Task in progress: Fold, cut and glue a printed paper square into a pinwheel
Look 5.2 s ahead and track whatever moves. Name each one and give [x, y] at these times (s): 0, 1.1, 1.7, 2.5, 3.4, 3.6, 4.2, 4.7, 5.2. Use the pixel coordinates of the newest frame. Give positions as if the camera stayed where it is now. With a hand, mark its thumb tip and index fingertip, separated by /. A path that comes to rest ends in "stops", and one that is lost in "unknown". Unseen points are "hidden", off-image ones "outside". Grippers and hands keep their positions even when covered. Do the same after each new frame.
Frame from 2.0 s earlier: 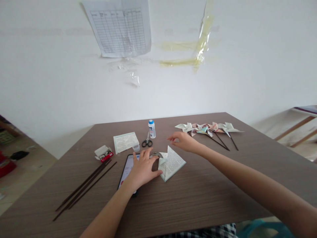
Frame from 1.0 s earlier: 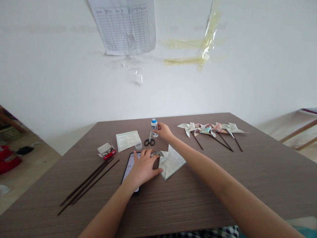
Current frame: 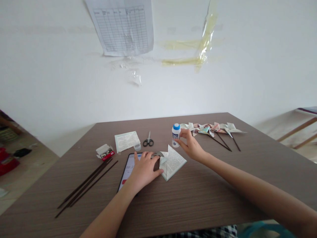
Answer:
glue bottle with blue top: [176, 136] [188, 144] [194, 141] [181, 149] [182, 147] [184, 147] [185, 146] [184, 147] [179, 150]
pale green printed paper pinwheel: [171, 163] [171, 163] [179, 162] [180, 166] stops
left hand: [160, 169]/[161, 159] [163, 168]/[162, 158] [168, 169]/[167, 159] [171, 171]/[169, 160] [172, 172]/[169, 159] [172, 172]/[170, 159] [171, 172]/[169, 160] [169, 168]/[169, 157] [169, 169]/[168, 158]
right hand: [175, 140]/[177, 135] [193, 143]/[183, 141] [184, 146]/[182, 142] [176, 155]/[178, 157] [176, 155]/[178, 156] [177, 154]/[180, 156] [177, 152]/[181, 156] [176, 154]/[179, 156] [174, 157]/[177, 157]

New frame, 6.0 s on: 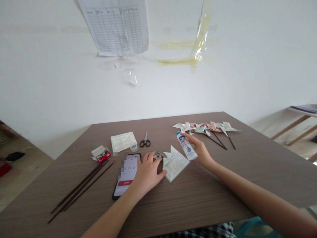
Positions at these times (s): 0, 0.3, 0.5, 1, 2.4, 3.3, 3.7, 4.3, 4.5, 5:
glue bottle with blue top: [187, 146] [183, 142] [178, 140] [160, 130] [150, 129] stops
pale green printed paper pinwheel: [175, 163] [174, 164] [172, 165] [168, 164] [168, 164] [171, 162] stops
left hand: [163, 171]/[162, 160] [162, 172]/[161, 160] [160, 172]/[160, 160] [156, 172]/[156, 161] [156, 172]/[156, 159] [164, 171]/[161, 159] [162, 171]/[163, 158] [162, 171]/[167, 160] [163, 171]/[167, 160] [163, 172]/[170, 164]
right hand: [182, 147]/[179, 134] [183, 145]/[179, 131] [181, 140]/[175, 132] [161, 131]/[155, 127] [161, 135]/[156, 131] [174, 176]/[174, 169] [175, 174]/[174, 168] [174, 173]/[173, 168] [174, 172]/[173, 168] [173, 168]/[174, 169]

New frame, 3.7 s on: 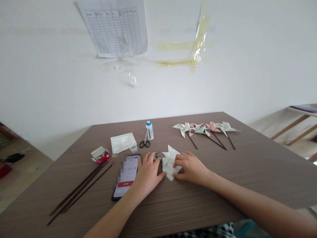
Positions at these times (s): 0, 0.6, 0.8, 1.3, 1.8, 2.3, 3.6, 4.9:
left hand: [161, 172]/[162, 159] [162, 172]/[166, 161] [162, 172]/[166, 161] [162, 173]/[169, 165] [167, 172]/[172, 174] [164, 167]/[168, 168] [164, 169]/[168, 161] [164, 169]/[168, 160]
right hand: [174, 175]/[173, 169] [173, 174]/[173, 169] [173, 173]/[172, 169] [172, 169]/[173, 170] [173, 168]/[174, 170] [174, 167]/[174, 170] [176, 162]/[172, 165] [173, 166]/[171, 165]

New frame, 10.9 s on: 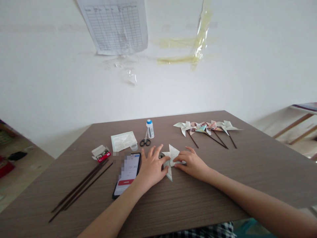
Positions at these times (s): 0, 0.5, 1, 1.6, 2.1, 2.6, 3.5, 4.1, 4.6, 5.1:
left hand: [166, 167]/[170, 159] [166, 167]/[170, 159] [166, 167]/[170, 160] [167, 170]/[169, 160] [167, 170]/[170, 163] [167, 170]/[170, 164] [167, 170]/[169, 166] [166, 171]/[170, 165] [165, 169]/[169, 162] [162, 165]/[168, 159]

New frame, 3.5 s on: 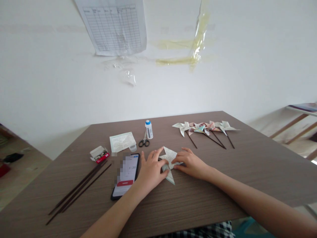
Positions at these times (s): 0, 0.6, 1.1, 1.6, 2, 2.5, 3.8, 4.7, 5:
left hand: [165, 171]/[168, 167] [165, 171]/[168, 166] [164, 169]/[168, 163] [160, 166]/[166, 160] [161, 166]/[167, 163] [161, 166]/[166, 162] [160, 166]/[167, 161] [160, 166]/[166, 163] [160, 167]/[163, 157]

